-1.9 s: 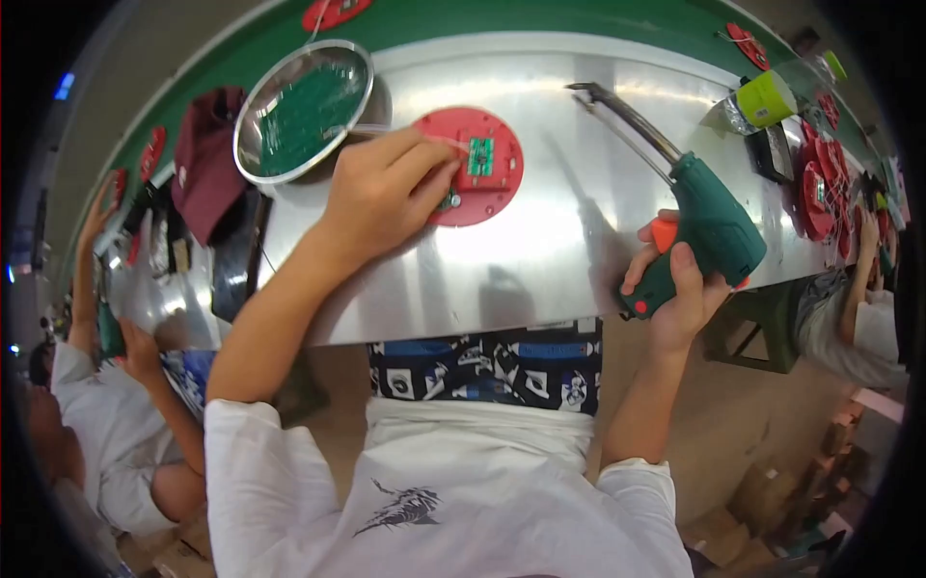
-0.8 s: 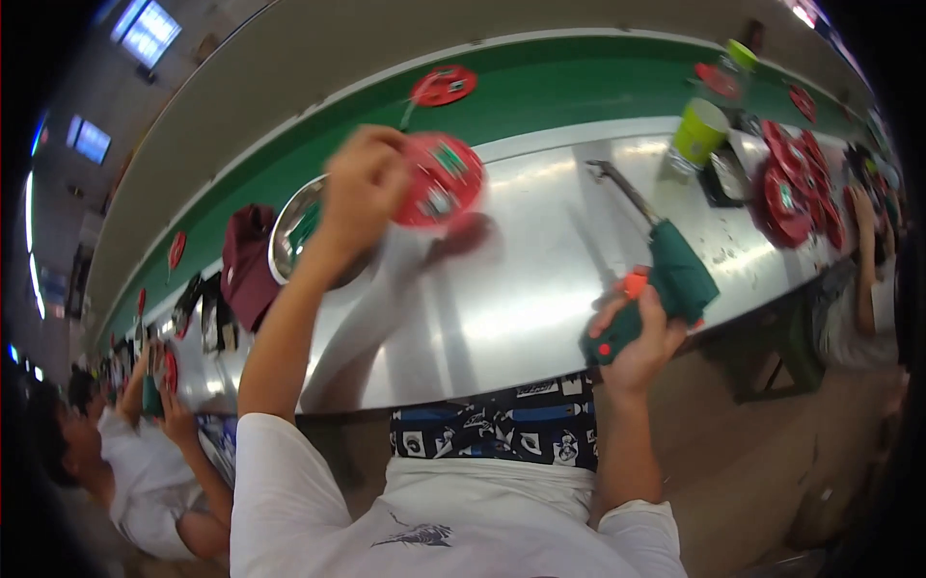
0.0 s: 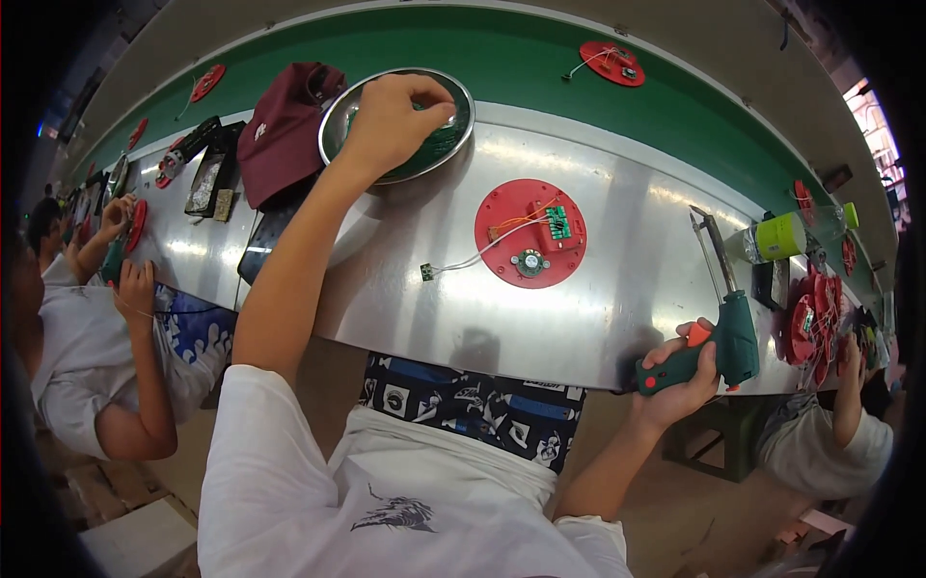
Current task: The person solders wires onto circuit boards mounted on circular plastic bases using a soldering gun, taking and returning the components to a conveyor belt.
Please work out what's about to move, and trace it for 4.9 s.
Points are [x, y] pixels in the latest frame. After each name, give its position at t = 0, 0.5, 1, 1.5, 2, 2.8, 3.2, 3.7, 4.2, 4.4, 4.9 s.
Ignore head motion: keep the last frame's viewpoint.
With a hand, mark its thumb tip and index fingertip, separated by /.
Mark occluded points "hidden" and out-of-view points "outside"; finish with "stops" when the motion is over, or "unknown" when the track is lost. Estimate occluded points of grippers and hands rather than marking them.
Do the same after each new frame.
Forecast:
green soldering gun: [734, 329] [728, 324] [669, 331] [666, 344] [664, 334] [689, 332] [678, 336] [669, 341] [663, 335] [670, 331] [700, 331]
left hand: [448, 108]/[444, 103] [557, 213]/[533, 192] [508, 232]/[531, 220] [506, 245]/[513, 236] [503, 244]/[512, 234] [512, 244]/[519, 234] [502, 232]/[519, 202] [510, 246]/[531, 229] [508, 246]/[518, 235] stops
right hand: [713, 344]/[701, 323] [709, 341]/[697, 317] [646, 365]/[653, 314] [635, 387]/[642, 344] [640, 373]/[641, 336] [666, 367]/[666, 323] [651, 375]/[650, 330] [638, 380]/[641, 336] [634, 374]/[641, 335] [638, 373]/[647, 322] [675, 363]/[680, 313]

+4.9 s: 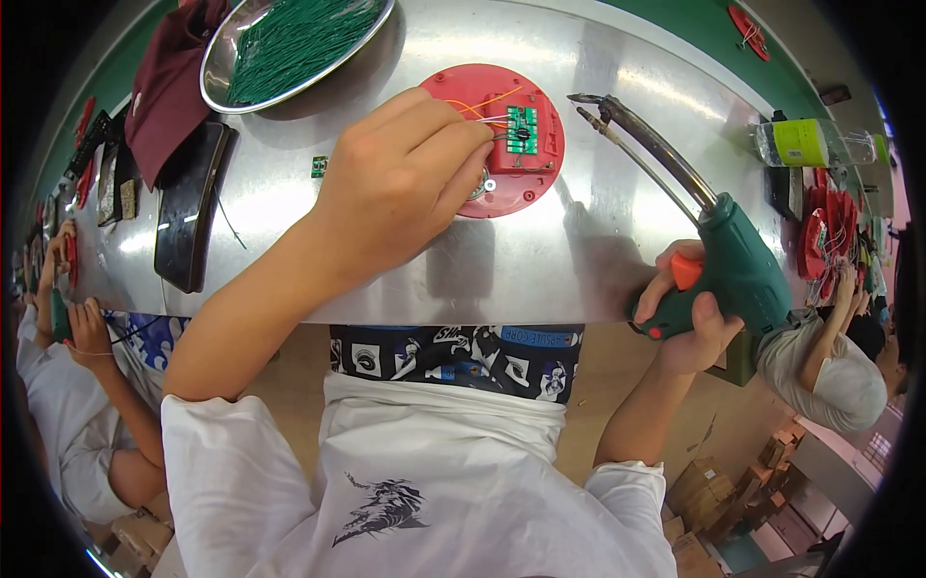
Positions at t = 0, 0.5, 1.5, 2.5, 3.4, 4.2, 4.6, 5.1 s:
green soldering gun: [735, 253] [749, 252] [760, 248] [764, 246] [770, 246] [668, 258] [670, 245] [706, 232]
red round base with circuit board: [492, 140] [503, 174] hidden hidden hidden hidden hidden hidden
red round base with circuit board: hidden outside outside [438, 174] [438, 174] [446, 165] stops
left hand: [473, 149]/[484, 133] [508, 230]/[536, 141] outside outside outside [434, 165]/[432, 158] stops
right hand: [709, 295]/[704, 224] [725, 284]/[703, 241] [750, 268]/[724, 240] [749, 268]/[721, 236] [753, 256]/[725, 228] [640, 310]/[640, 255] [648, 309]/[639, 238] [685, 288]/[679, 211]

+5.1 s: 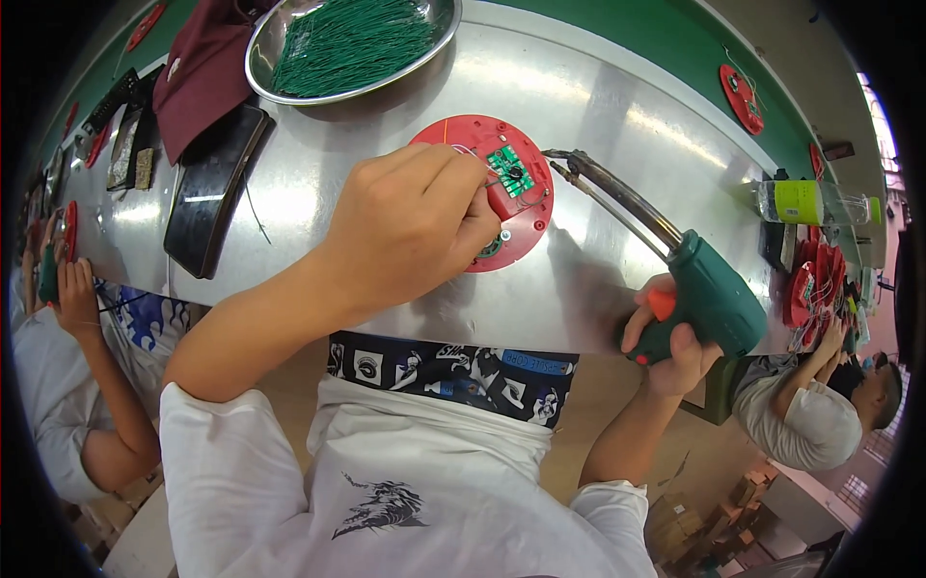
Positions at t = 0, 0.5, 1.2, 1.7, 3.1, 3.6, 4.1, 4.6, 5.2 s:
green soldering gun: [706, 282] [694, 300] [684, 284] [702, 283] [722, 248] [709, 231] [707, 229] [708, 242] [731, 243]
red round base with circuit board: [485, 192] [488, 174] [487, 174] [488, 175] outside stops
left hand: [470, 190]/[471, 183] [470, 175]/[480, 161] [473, 179]/[489, 163] [475, 180]/[487, 165] [365, 339]/[365, 332] [356, 230]/[360, 223] [391, 265]/[392, 256] [395, 286]/[392, 271] [331, 382]/[323, 383]
right hand: [683, 330]/[684, 261] [658, 345]/[661, 278] [653, 336]/[650, 281] [675, 331]/[677, 270] [705, 260]/[687, 257] [685, 241]/[661, 245] [688, 241]/[666, 237] [692, 252]/[668, 247] [716, 260]/[693, 244]

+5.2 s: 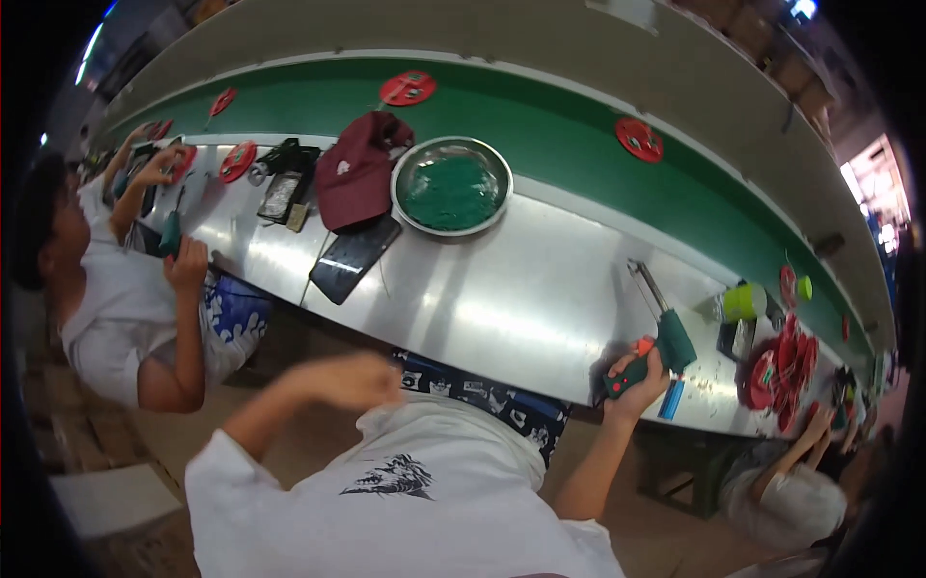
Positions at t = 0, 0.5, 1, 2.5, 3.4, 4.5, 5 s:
green soldering gun: [670, 337] [667, 343] [674, 341] [601, 365] [606, 364] [624, 356] [607, 363]
red round base with circuit board: [407, 88] [436, 97] [532, 273] [533, 247] [529, 252] stops
left hand: [396, 389]/[388, 392] [436, 92]/[427, 90] [533, 271]/[525, 267] [521, 268]/[522, 263] [530, 273]/[530, 267] [527, 274]/[527, 269] [516, 281]/[510, 281]
right hand: [657, 348]/[643, 339] [654, 352]/[641, 346] [662, 349]/[648, 343] [577, 378]/[582, 370] [580, 381]/[584, 366] [600, 373]/[606, 346] [585, 383]/[593, 354]

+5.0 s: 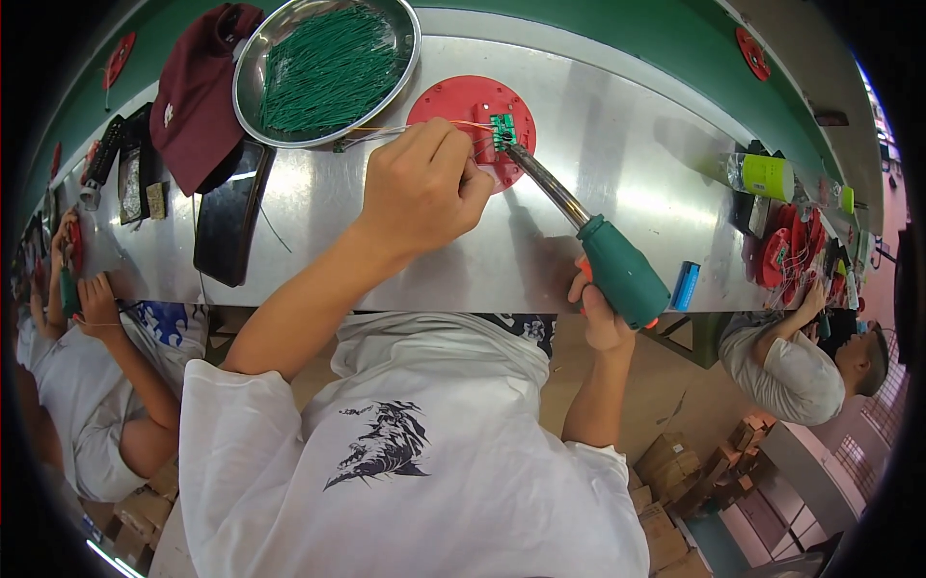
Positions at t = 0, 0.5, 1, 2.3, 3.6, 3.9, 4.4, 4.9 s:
green soldering gun: [612, 260] [615, 250] [650, 242] [688, 245] [698, 240] stops
red round base with circuit board: [472, 134] [475, 130] [472, 137] outside stops
red round base with circuit board: [119, 59] [119, 59] [119, 59] [119, 59] outside outside [462, 172] [452, 167]
left hand: [463, 164]/[453, 168] [464, 161]/[454, 165] [463, 165]/[453, 169] [503, 348]/[526, 320] outside/[202, 1] outside [456, 156]/[440, 151] [347, 44]/[344, 42]
right hand: [586, 290]/[591, 245] [589, 282]/[590, 244] [622, 269]/[625, 225] [670, 246]/[654, 230] [684, 255]/[667, 229] stops

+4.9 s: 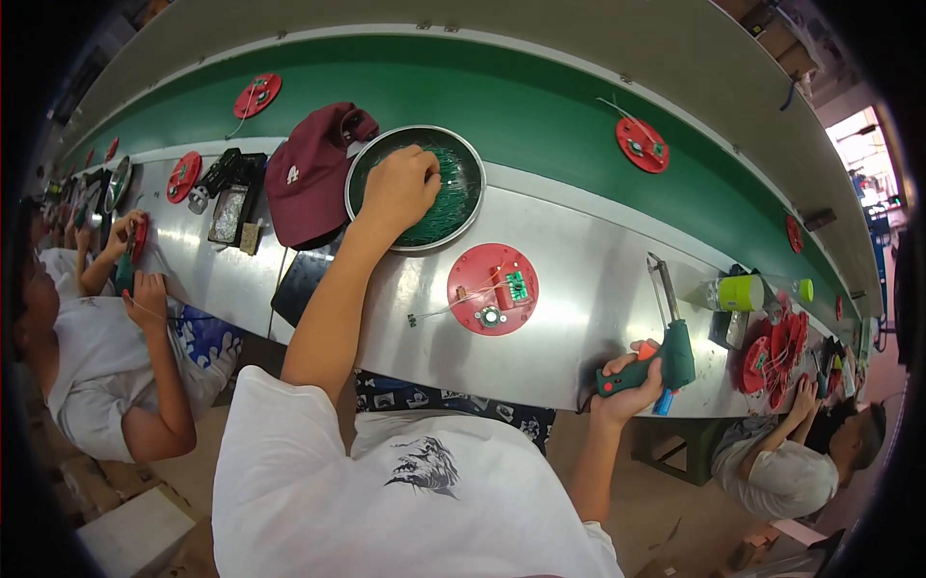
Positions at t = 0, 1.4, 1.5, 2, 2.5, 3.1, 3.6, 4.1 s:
green soldering gun: [676, 350] [669, 335] [669, 336] [668, 339] [665, 334] [606, 348] [615, 376] [615, 366]
left hand: [433, 177]/[430, 174] [438, 159]/[436, 157] [439, 159]/[437, 158] [435, 159]/[433, 156] [446, 159]/[447, 155] [494, 297]/[494, 294] [498, 290]/[498, 286] [497, 293]/[489, 292]
right hand: [662, 359]/[646, 345] [654, 347]/[645, 333] [654, 346]/[644, 332] [651, 348]/[643, 334] [647, 348]/[638, 331] [584, 369]/[591, 350] [591, 403]/[595, 365] [592, 397]/[593, 362]

